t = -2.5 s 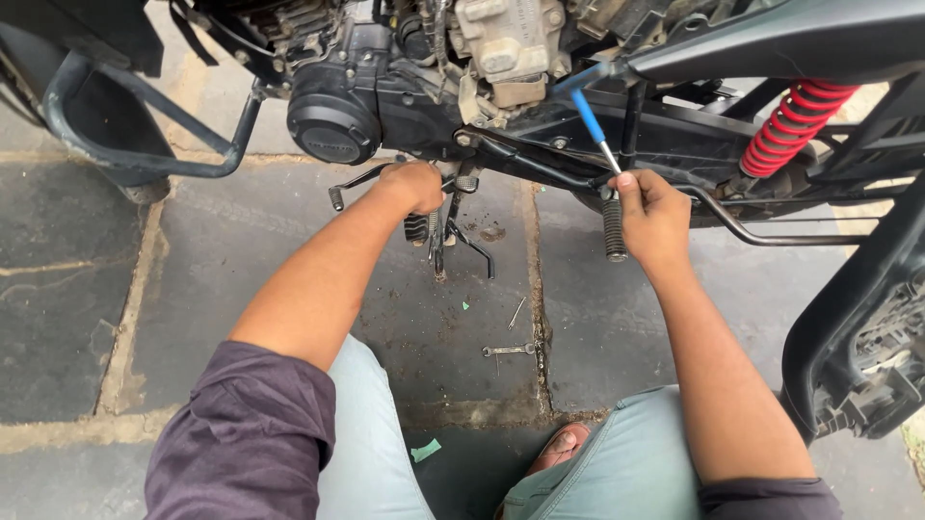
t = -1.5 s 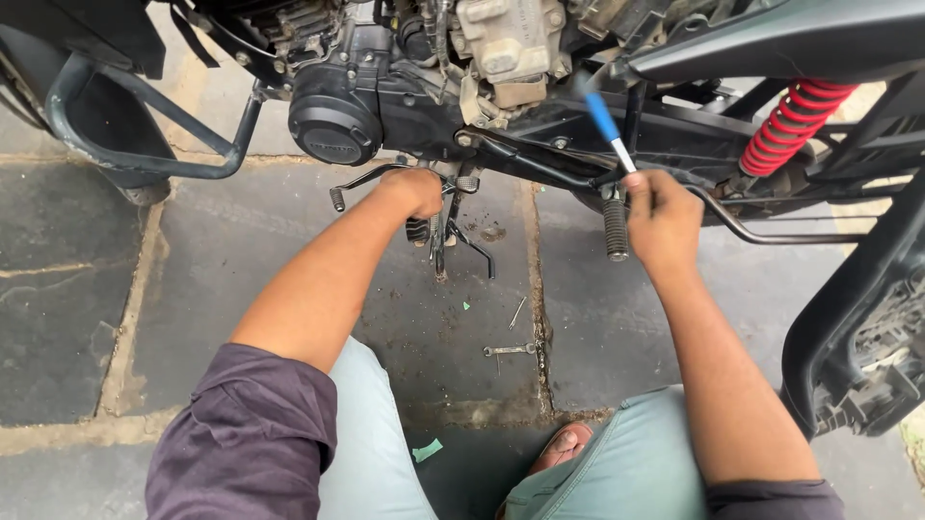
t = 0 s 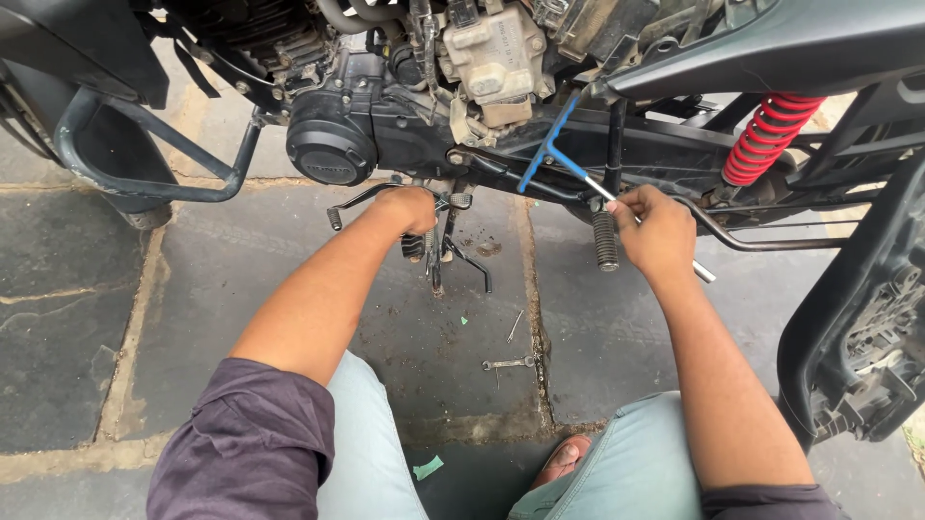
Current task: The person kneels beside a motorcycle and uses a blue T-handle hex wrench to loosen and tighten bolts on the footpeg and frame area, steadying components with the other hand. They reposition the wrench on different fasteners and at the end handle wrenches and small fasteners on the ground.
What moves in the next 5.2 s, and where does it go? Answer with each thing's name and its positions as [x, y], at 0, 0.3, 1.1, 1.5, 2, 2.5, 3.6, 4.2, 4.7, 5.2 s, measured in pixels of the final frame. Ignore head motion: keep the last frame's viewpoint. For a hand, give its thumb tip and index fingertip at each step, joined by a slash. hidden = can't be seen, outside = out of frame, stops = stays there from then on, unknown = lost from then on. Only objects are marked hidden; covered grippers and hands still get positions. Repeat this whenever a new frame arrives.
blue T-handle socket wrench: [613, 199] [611, 197] [599, 215] [603, 203] [598, 215] [596, 214] [596, 225] [601, 225] [606, 213] [599, 220]
right hand: [612, 203]/[624, 205] [616, 195]/[625, 204] [595, 213]/[607, 212] [603, 202]/[610, 201] [593, 214]/[604, 209] [596, 212]/[599, 206] [589, 225]/[594, 214] [594, 225]/[599, 213] [607, 210]/[611, 204] [603, 213]/[601, 210]

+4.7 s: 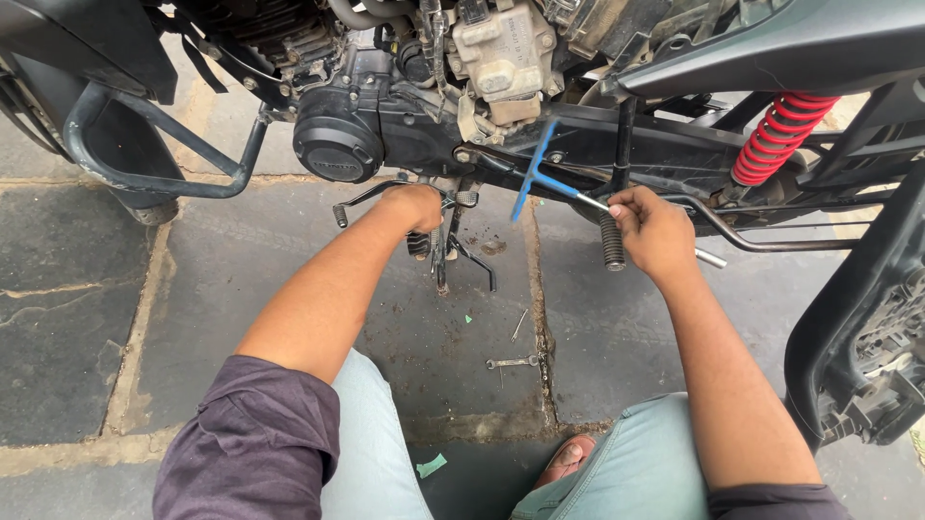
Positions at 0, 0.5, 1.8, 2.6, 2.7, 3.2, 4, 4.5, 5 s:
blue T-handle socket wrench: [610, 211] [603, 219] [606, 229] [603, 228] [603, 221] [599, 229] [629, 204] [642, 205] [635, 205]
right hand: [611, 208]/[615, 202] [607, 211]/[605, 209] [592, 233]/[589, 221] [590, 228]/[590, 221] [591, 223]/[592, 215] [586, 232]/[586, 225] [621, 205]/[621, 192] [631, 204]/[632, 192] [628, 203]/[630, 195]

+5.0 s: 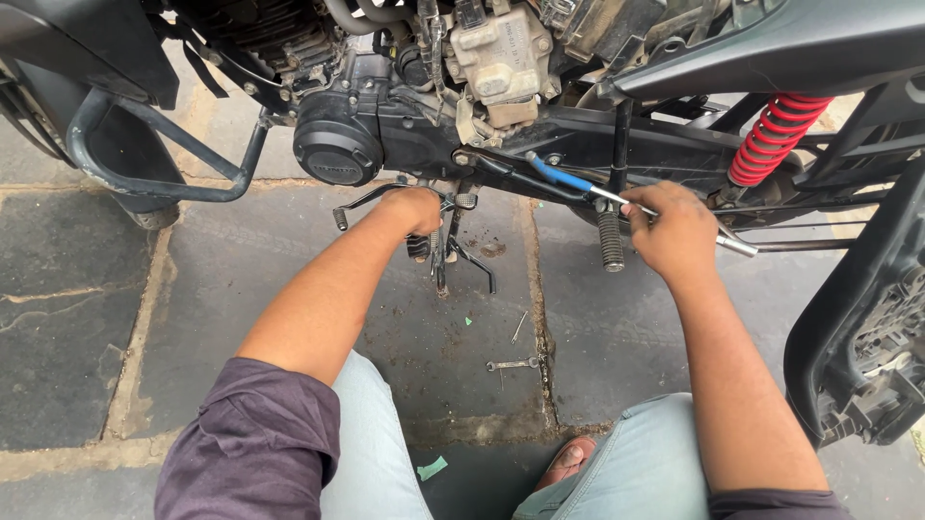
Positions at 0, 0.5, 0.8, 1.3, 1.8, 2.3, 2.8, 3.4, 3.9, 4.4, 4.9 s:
blue T-handle socket wrench: [633, 207] [630, 208] [621, 202] [618, 205] [618, 202] [611, 190] [613, 205] [634, 189] [618, 203] [616, 196] [614, 197]
silver open-end spanner: hidden [445, 190] [488, 179] [502, 178] [504, 176] [486, 171] [506, 176] stops
left hand: [438, 223]/[423, 219] [439, 196]/[434, 193] [493, 187]/[478, 176] [498, 185]/[496, 179] [482, 186]/[505, 171] [467, 183]/[496, 162] [484, 181]/[511, 164] [505, 183]/[514, 166] stops
right hand: [626, 205]/[628, 196] [622, 208]/[621, 200] [620, 207]/[617, 193] [618, 210]/[616, 193] [617, 205]/[611, 188] [607, 200]/[604, 182] [617, 210]/[612, 190] [637, 193]/[633, 174] [622, 208]/[614, 191] [620, 202]/[614, 187] [617, 203]/[617, 192]

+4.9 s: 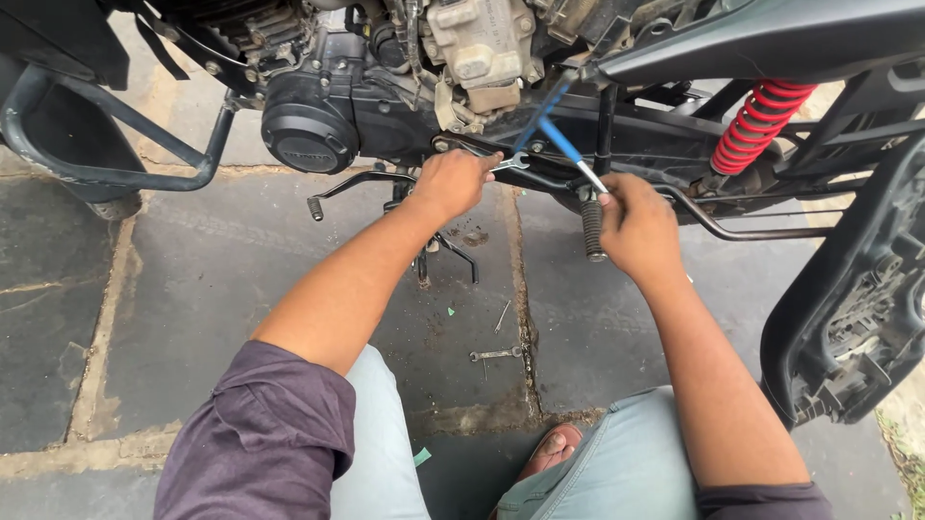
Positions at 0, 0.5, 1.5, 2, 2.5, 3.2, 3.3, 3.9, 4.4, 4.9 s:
blue T-handle socket wrench: [601, 189] [609, 190] [603, 195] [595, 197] [594, 201] [597, 195] [601, 196] [586, 207] [584, 211] [578, 210]
left hand: [489, 177]/[502, 158] [489, 176]/[503, 158] [487, 178]/[499, 157] [488, 176]/[498, 159] [484, 177]/[500, 158] [481, 173]/[506, 155] [489, 175]/[504, 156] [485, 171]/[503, 151] [488, 160]/[487, 156] [491, 147]/[482, 154]
right hand: [604, 196]/[604, 185] [612, 194]/[611, 187] [604, 199]/[604, 189] [597, 204]/[598, 192] [597, 207]/[594, 195] [602, 203]/[603, 195] [608, 202]/[608, 195] [589, 213]/[588, 204] [587, 219]/[586, 202] [587, 219]/[577, 196]

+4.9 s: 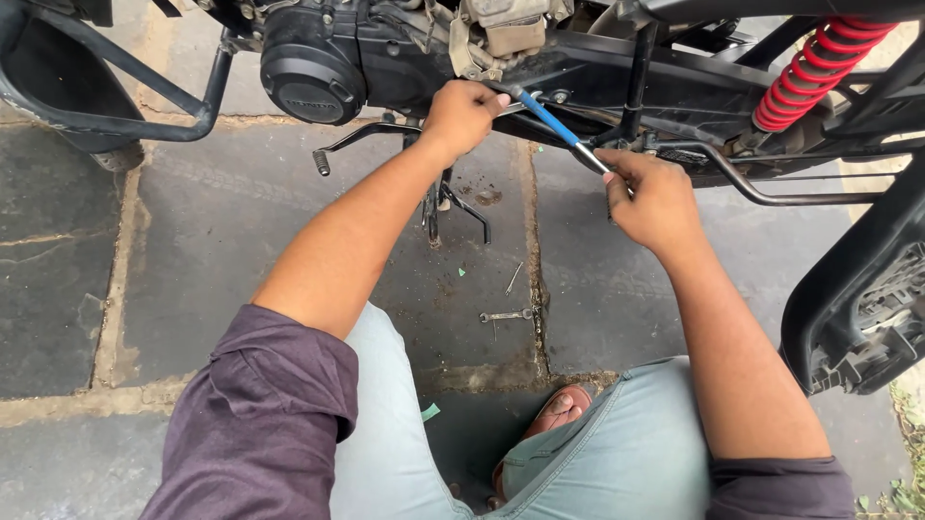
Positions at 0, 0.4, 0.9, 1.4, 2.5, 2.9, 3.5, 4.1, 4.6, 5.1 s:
blue T-handle socket wrench: [601, 168] [610, 157] [604, 162] [608, 158] [620, 150] [611, 160] [605, 159] [605, 156] [597, 156] [596, 154]
silver open-end spanner: [502, 111] [499, 120] [505, 125] [496, 113] [502, 115] [500, 119] [491, 110] [454, 102] [466, 120] [443, 96]
left hand: [509, 98]/[498, 107] [504, 107]/[494, 125] [508, 115]/[492, 119] [502, 118]/[485, 116] [497, 108]/[484, 132] [500, 113]/[482, 139] [495, 113]/[474, 106] [455, 111]/[430, 113] [460, 125]/[435, 122] [439, 87]/[435, 112]
right hand: [610, 177]/[601, 151] [614, 164]/[606, 139] [613, 171]/[603, 148] [618, 166]/[610, 145] [627, 159]/[618, 133] [619, 167]/[610, 143] [614, 167]/[605, 142] [610, 160]/[601, 131] [604, 164]/[595, 136] [603, 162]/[595, 131]

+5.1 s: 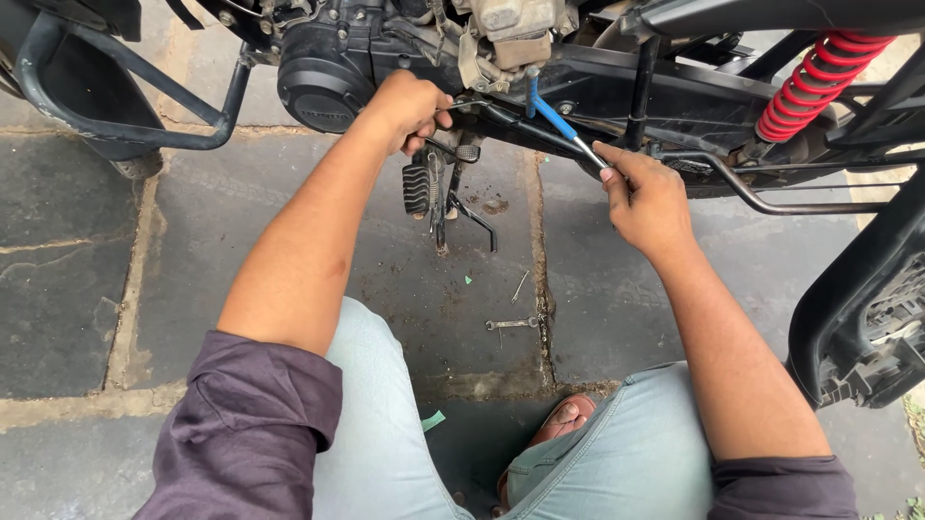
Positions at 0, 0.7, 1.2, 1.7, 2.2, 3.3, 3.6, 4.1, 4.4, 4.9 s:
blue T-handle socket wrench: [600, 163] [577, 172] [585, 161] [580, 166] [558, 165] [579, 167] [532, 181] [567, 168] [540, 173] [615, 174]
silver open-end spanner: [449, 105] [445, 107] [448, 103] [452, 100] [417, 109] [411, 121] [412, 124] [412, 126] [416, 126] [429, 143]
left hand: [446, 97]/[441, 121] [447, 98]/[448, 118] [452, 101]/[458, 116] [443, 84]/[444, 94] [405, 89]/[423, 96] [403, 98]/[415, 105] [399, 100]/[414, 107] [401, 104]/[417, 109] [411, 105]/[422, 111] [432, 121]/[428, 141]
right hand: [606, 171]/[598, 141] [585, 181]/[577, 159] [593, 169]/[583, 147] [585, 173]/[579, 151] [562, 172]/[553, 151] [583, 169]/[570, 151] [548, 196]/[522, 172] [574, 175]/[559, 156] [545, 181]/[528, 161] [620, 177]/[606, 160]

